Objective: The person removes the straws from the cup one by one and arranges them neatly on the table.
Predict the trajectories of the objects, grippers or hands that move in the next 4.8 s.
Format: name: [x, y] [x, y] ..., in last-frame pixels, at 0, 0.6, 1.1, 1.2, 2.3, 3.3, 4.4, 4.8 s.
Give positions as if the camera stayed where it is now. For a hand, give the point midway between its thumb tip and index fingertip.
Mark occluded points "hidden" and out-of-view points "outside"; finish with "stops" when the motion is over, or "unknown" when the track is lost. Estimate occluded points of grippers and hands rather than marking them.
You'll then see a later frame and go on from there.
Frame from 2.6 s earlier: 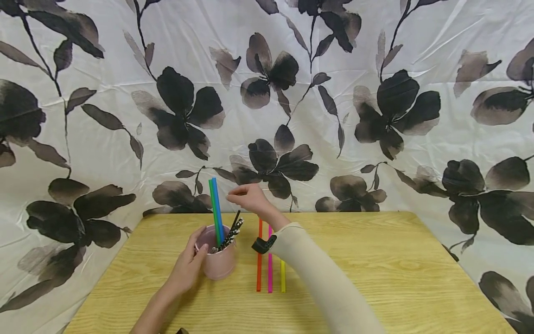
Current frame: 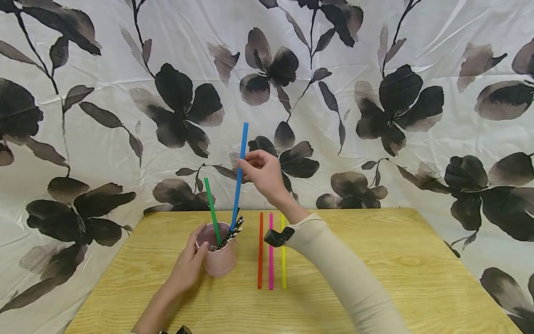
blue straw: [239, 177] [278, 193] [290, 211] [291, 215] [300, 246] [301, 253] stops
right hand: [233, 161] [269, 168] [279, 186] [280, 190] [288, 220] [288, 226] stops

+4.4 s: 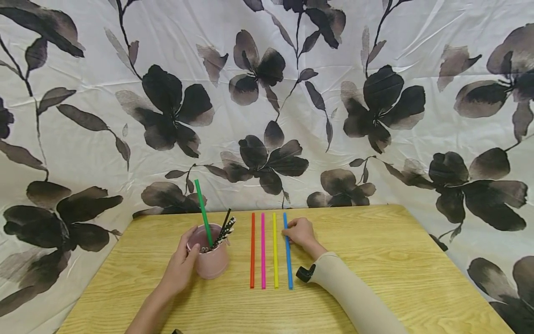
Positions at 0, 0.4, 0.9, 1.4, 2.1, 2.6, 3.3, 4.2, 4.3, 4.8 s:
green straw: [204, 213] [204, 213] [204, 213] [204, 213] [204, 213] [204, 213] [204, 214] [207, 189] [213, 177] [263, 159]
right hand: [277, 227] [276, 227] [276, 226] [275, 221] [235, 189] [203, 197] [193, 207] [201, 173] [208, 163] [256, 140]

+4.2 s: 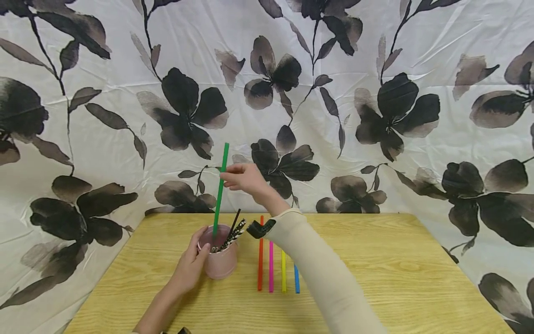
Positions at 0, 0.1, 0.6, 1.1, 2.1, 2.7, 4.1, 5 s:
green straw: [220, 189] [227, 178] [276, 162] [302, 196] [306, 239] [306, 250] stops
right hand: [215, 173] [223, 163] [271, 143] [295, 173] [293, 216] [294, 226] stops

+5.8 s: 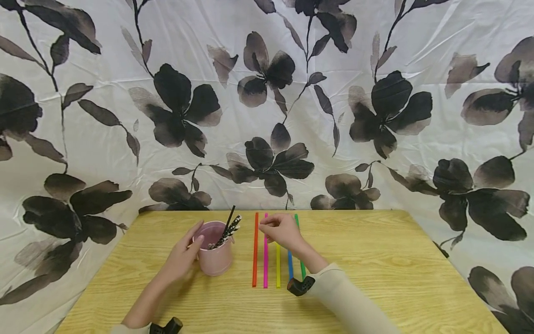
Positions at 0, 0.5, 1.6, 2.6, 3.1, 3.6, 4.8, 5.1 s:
black and white striped straw: [227, 235] [227, 235] [226, 233] [300, 212] [312, 215] [313, 218] [308, 232] [309, 235]
right hand: [253, 225] [233, 230] [220, 231] [293, 185] [299, 186] [300, 192] [296, 211] [296, 214]

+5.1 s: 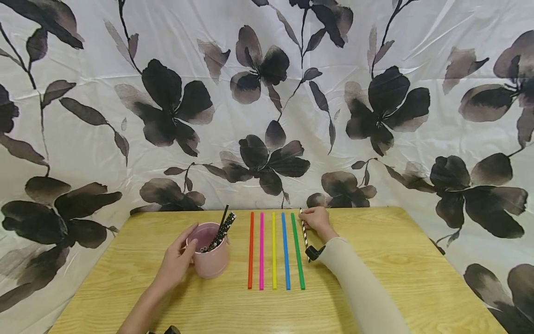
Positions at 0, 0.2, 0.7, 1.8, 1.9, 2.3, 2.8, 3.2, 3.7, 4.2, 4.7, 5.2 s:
black straw with white pattern: [221, 236] [221, 236] [221, 236] [221, 236] [221, 236] [221, 236] [221, 236] [221, 236] [220, 237] [221, 236] [230, 229] [260, 210]
right hand: [292, 214] [291, 215] [292, 217] [292, 218] [292, 217] [282, 207] [242, 210] [220, 228] [217, 233] [219, 233] [232, 221] [267, 199]

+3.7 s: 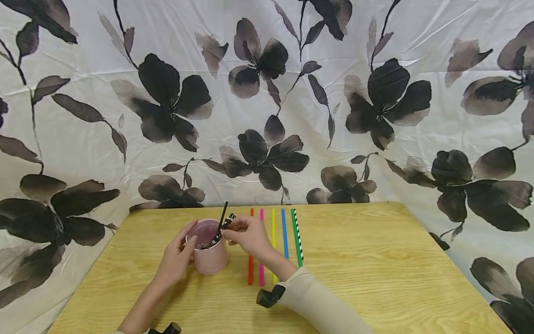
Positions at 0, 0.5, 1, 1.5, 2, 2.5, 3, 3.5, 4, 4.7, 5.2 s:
black straw with white pattern: [219, 234] [221, 232] [229, 225] [259, 205] [293, 202] [309, 213] [312, 220] [313, 226] [312, 229] stops
right hand: [217, 230] [218, 229] [231, 217] [266, 194] [295, 182] [299, 187] [301, 196] [301, 204] [300, 209] stops

